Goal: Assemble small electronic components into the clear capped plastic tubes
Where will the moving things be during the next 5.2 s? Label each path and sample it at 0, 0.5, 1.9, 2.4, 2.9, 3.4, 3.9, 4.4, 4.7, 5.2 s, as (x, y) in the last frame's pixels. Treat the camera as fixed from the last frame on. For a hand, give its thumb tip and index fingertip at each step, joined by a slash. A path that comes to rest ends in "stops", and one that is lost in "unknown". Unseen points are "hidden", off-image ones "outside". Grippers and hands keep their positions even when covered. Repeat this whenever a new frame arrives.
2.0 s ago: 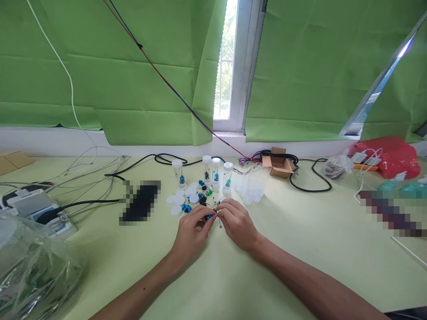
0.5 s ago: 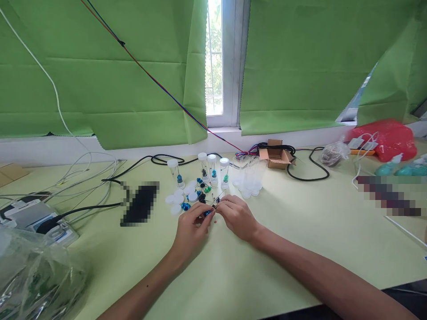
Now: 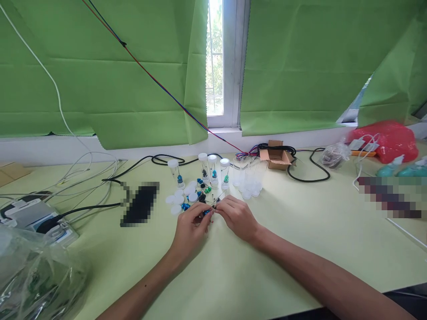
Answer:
small metal hex key: (213, 216) (217, 202) (218, 202) (219, 201) (214, 205) (213, 215) (212, 216) (215, 220) stops
left hand: (213, 212)/(215, 214) (210, 206)/(209, 208) (211, 211)/(211, 211) (210, 209)/(211, 205) (204, 201)/(202, 202) (203, 199)/(206, 204) (204, 200)/(207, 204) (204, 200)/(200, 201) (203, 202)/(202, 201) (208, 204)/(209, 209)
right hand: (216, 209)/(216, 214) (220, 200)/(218, 210) (217, 203)/(222, 216) (218, 201)/(222, 214) (218, 206)/(225, 218) (216, 219)/(221, 225) (216, 217)/(221, 224) (218, 208)/(224, 217) (220, 207)/(219, 212) (216, 211)/(212, 203)

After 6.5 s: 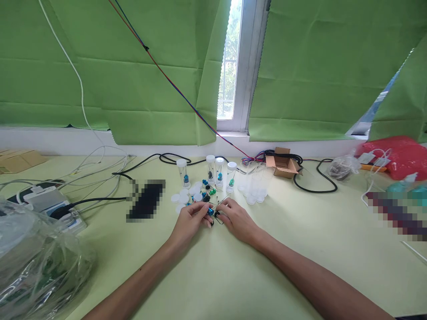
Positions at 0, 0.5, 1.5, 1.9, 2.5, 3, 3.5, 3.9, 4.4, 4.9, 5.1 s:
right hand: (221, 215)/(215, 213) (221, 215)/(218, 217) (221, 207)/(222, 208) (221, 210)/(221, 206) (219, 211)/(218, 207) (215, 218)/(217, 212) stops

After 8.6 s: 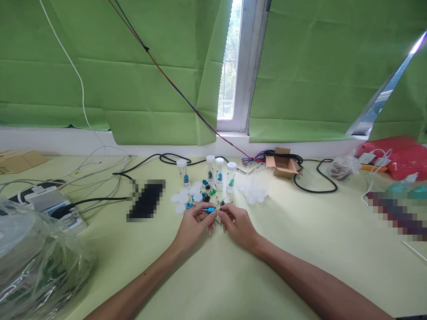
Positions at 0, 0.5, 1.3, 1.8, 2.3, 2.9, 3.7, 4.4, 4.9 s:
right hand: (219, 212)/(219, 218) (219, 212)/(217, 213) (220, 212)/(219, 217) (221, 209)/(224, 224) (218, 213)/(217, 207) (219, 214)/(217, 211) (222, 209)/(225, 223) (219, 213)/(216, 209) (220, 212)/(216, 213)

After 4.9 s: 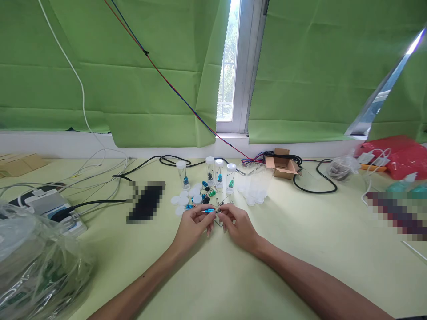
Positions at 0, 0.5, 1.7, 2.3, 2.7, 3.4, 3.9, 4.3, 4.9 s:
right hand: (220, 214)/(216, 214) (220, 211)/(221, 224) (217, 215)/(223, 226) (216, 218)/(217, 214) (217, 215)/(218, 221) (216, 218)/(217, 213) (217, 215)/(218, 221) (217, 216)/(216, 216) (216, 217)/(219, 225)

